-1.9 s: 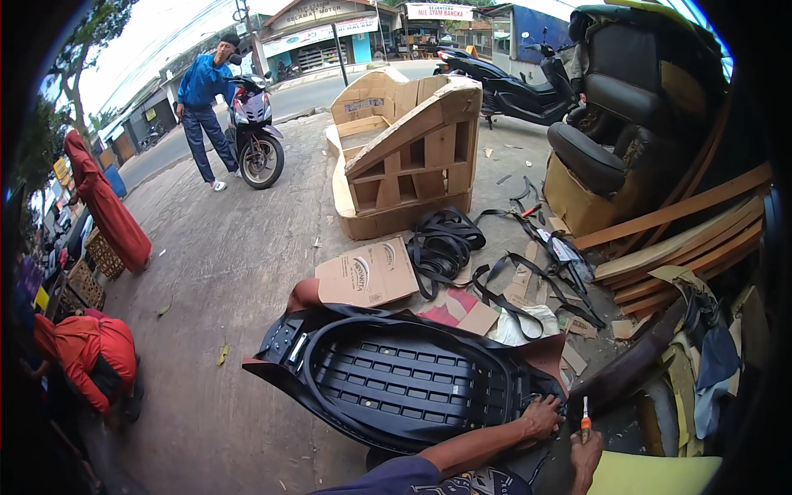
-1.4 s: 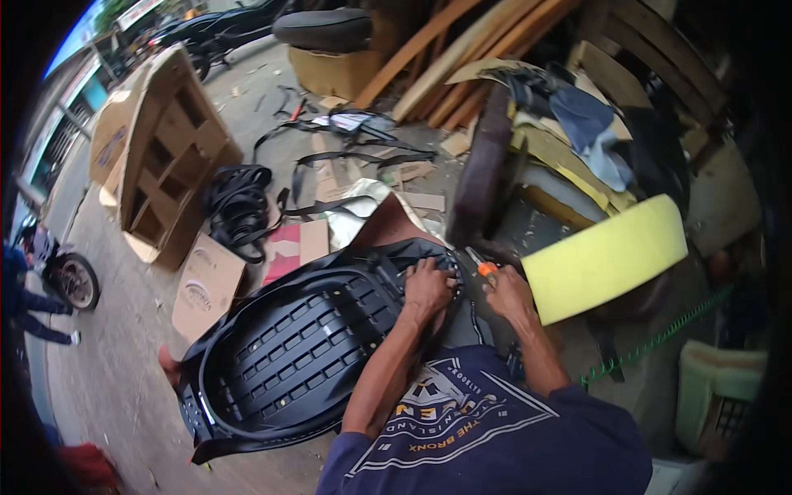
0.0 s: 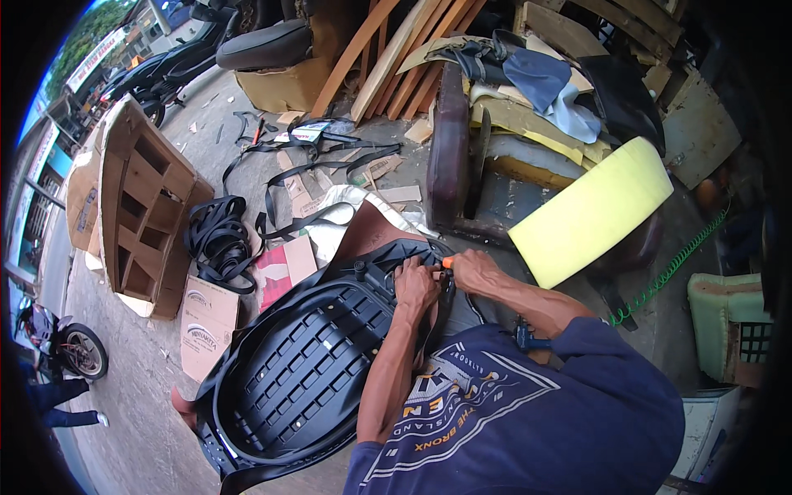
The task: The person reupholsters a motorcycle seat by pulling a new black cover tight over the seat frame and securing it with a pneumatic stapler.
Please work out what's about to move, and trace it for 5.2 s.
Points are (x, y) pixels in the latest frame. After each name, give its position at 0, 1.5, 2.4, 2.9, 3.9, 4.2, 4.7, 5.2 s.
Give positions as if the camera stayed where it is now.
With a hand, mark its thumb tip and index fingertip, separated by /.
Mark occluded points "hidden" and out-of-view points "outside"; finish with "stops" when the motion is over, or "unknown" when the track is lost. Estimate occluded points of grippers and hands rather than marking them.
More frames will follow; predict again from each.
orange-handled pliers: (448, 262) (444, 277) (461, 268) (454, 265) (456, 252) (462, 252) (475, 260) (453, 270)
right hand: (453, 269)/(459, 265) (463, 276)/(470, 278) (467, 279)/(477, 277) (465, 270)/(472, 260) (464, 253)/(473, 248) (467, 257)/(473, 252) (479, 277)/(482, 269) (470, 266)/(475, 262)

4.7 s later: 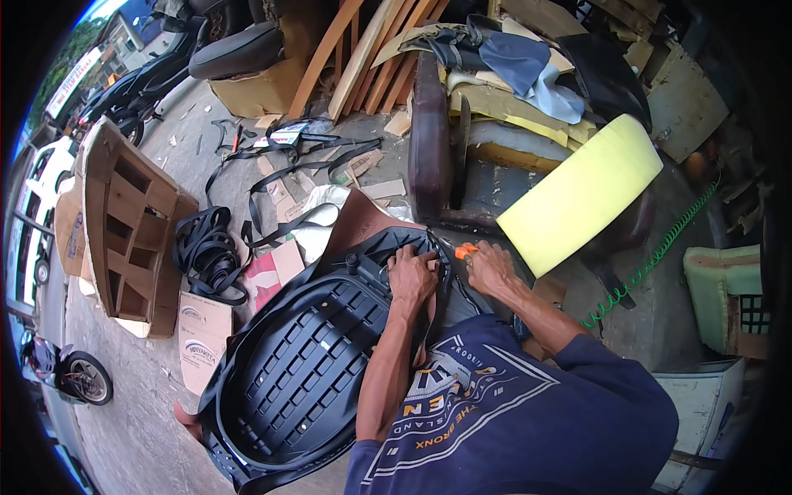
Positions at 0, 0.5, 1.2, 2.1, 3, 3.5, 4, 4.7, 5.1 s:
black motorcycle seat with cover: (317, 354) (318, 358) (319, 351) (338, 349) (330, 363) (334, 354) (344, 341) (339, 286) (345, 289)
orange-handled pliers: (463, 251) (450, 256) (473, 263) (487, 286) stops
blue pneumatic stapler: (520, 328) (520, 328) (520, 328) (518, 298) (478, 265) (505, 264) (537, 310) stops
left hand: (434, 260)/(434, 251) (433, 263)/(432, 254) (432, 261)/(428, 254) (450, 273)/(441, 271) (449, 288)/(445, 281) (449, 282)/(442, 278) (458, 279)/(450, 273) (462, 323)/(458, 313) (472, 334)/(444, 295)
right hand: (470, 265)/(472, 256) (460, 255)/(464, 250) (464, 270)/(464, 273) (519, 304)/(521, 295) (490, 276)/(492, 266) (515, 278)/(524, 274) (462, 244)/(449, 251) (456, 281)/(456, 283) (446, 286)/(456, 307)

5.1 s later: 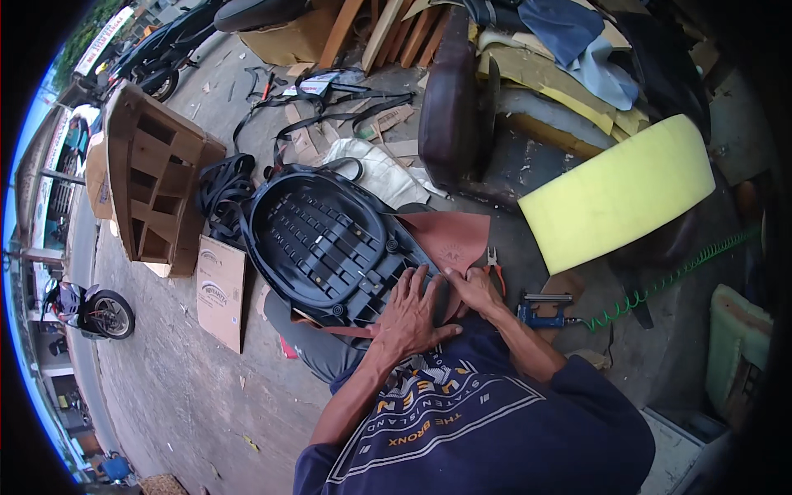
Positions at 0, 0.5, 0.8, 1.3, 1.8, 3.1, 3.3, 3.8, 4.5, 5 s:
black motorcycle seat with cover: (340, 254) (351, 254) (353, 250) (345, 247) (337, 247) (331, 246) (332, 244) (327, 248) (325, 245) (323, 254)
blue pneumatic stapler: (543, 313) (543, 313) (543, 313) (538, 317) (533, 314) (452, 264) (438, 276) (414, 281) (440, 263) (410, 274)
left hand: (458, 326)/(440, 278) (453, 317)/(427, 272) (448, 308)/(435, 270) (437, 289)/(429, 286) (442, 289)/(437, 283) (432, 286)/(424, 284) (429, 287)/(422, 284) (425, 290)/(420, 284) (423, 284)/(417, 284) (422, 293)/(418, 288)
right hand: (448, 266)/(457, 289) (453, 300)/(457, 315) (441, 271)/(452, 288) (523, 322)/(525, 303) (532, 335)/(534, 297) (474, 276)/(494, 266) (465, 288)/(482, 276) (453, 283)/(470, 272) (465, 275)/(478, 261) (445, 275)/(461, 257)

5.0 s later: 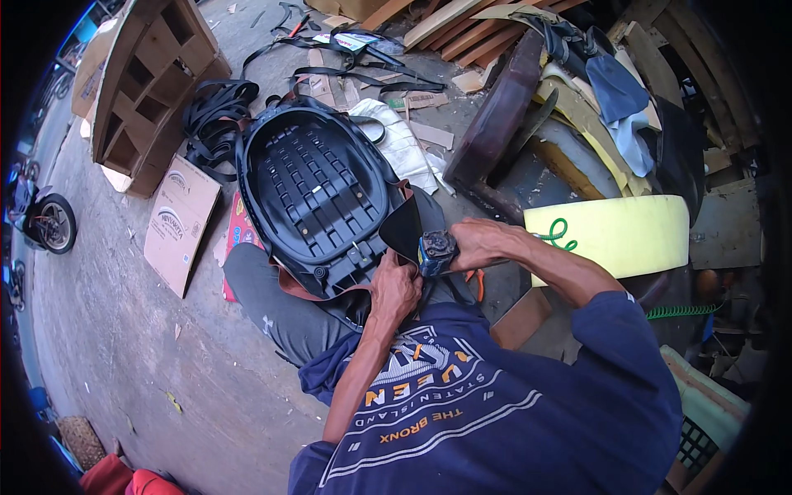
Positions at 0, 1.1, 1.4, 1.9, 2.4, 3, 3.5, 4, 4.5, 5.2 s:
blue pneumatic stapler: (437, 252) (458, 248) (446, 251) (425, 272) (450, 236) (421, 245) (431, 230) (418, 233) (426, 229) (478, 271)
left hand: (418, 276)/(415, 270) (408, 261)/(399, 258) (407, 269)/(397, 265) (392, 273)/(384, 277) (404, 261)/(398, 264) (404, 265)/(394, 269) (402, 263)/(394, 264) (403, 267)/(394, 268) (403, 264)/(394, 264) (396, 318)/(383, 301)
right hand: (457, 264)/(471, 250) (470, 261)/(477, 250) (459, 265)/(467, 253) (443, 278)/(455, 267) (460, 249)/(469, 241) (448, 249)/(455, 238) (446, 238)/(455, 228) (442, 237)/(449, 228) (442, 234)/(451, 223) (472, 276)/(484, 260)

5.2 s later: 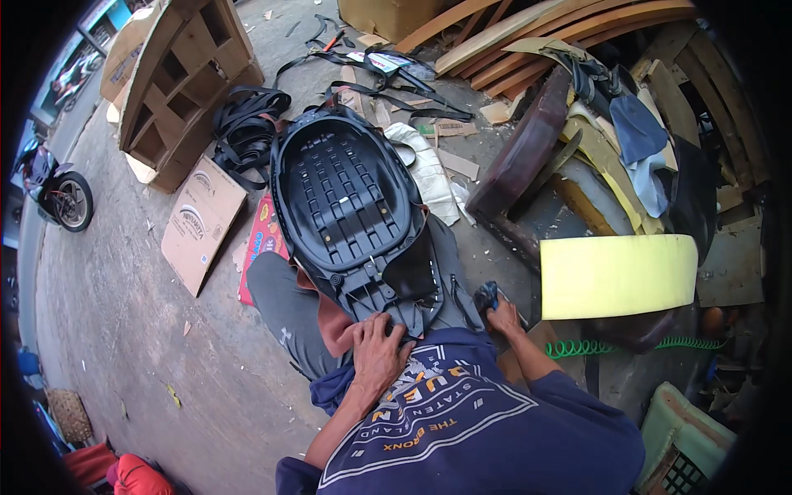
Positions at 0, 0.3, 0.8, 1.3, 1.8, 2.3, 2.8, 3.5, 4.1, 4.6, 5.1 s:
black motorcycle seat with cover: (353, 220) (349, 220) (268, 151) (162, 159) (150, 140) (158, 123) (194, 100) (515, 212) (442, 244) (396, 221) (389, 215)
blue pneumatic stapler: (490, 301) (485, 314) (485, 314) (485, 314) (485, 314) (485, 314) (485, 314) (485, 314) (500, 328) (499, 324) (532, 279)
left hand: (411, 341)/(400, 324) (404, 340)/(405, 331) (102, 124)/(98, 96) (75, 77)/(91, 74) unknown
right hand: (485, 306)/(497, 291) (465, 289)/(472, 261) (390, 101)/(337, 63) (110, 31)/(132, 43) unknown

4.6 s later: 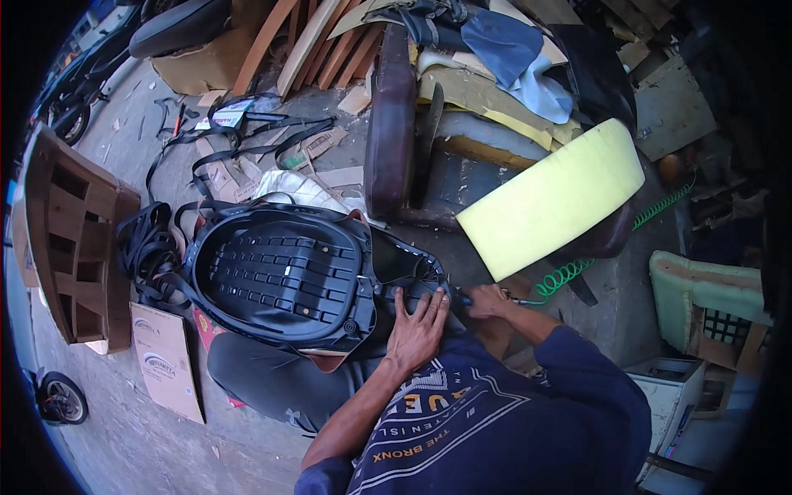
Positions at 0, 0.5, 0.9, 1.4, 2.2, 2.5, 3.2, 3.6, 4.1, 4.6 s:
black motorcycle seat with cover: (309, 280) (301, 275) stops
blue pneumatic stapler: (465, 298) (474, 252) (460, 254) (467, 253) (455, 259) (463, 246) (457, 262) (459, 258) (466, 267) (481, 268)
left hand: (436, 322)/(443, 293) (433, 320)/(439, 295) (434, 321)/(440, 295) (433, 315)/(437, 292) (430, 317)/(436, 292) (429, 314)/(434, 290) (429, 315)/(433, 290) (427, 314)/(431, 288) (423, 310)/(420, 282) (440, 292)/(431, 288)
right hand: (473, 302)/(466, 283) (478, 269)/(485, 259) (465, 267)/(476, 252) (464, 273)/(475, 260) (461, 273)/(475, 261) (468, 271)/(480, 253) (463, 280)/(478, 265) (469, 282)/(483, 268) (467, 292)/(483, 279) (477, 289)/(490, 278)

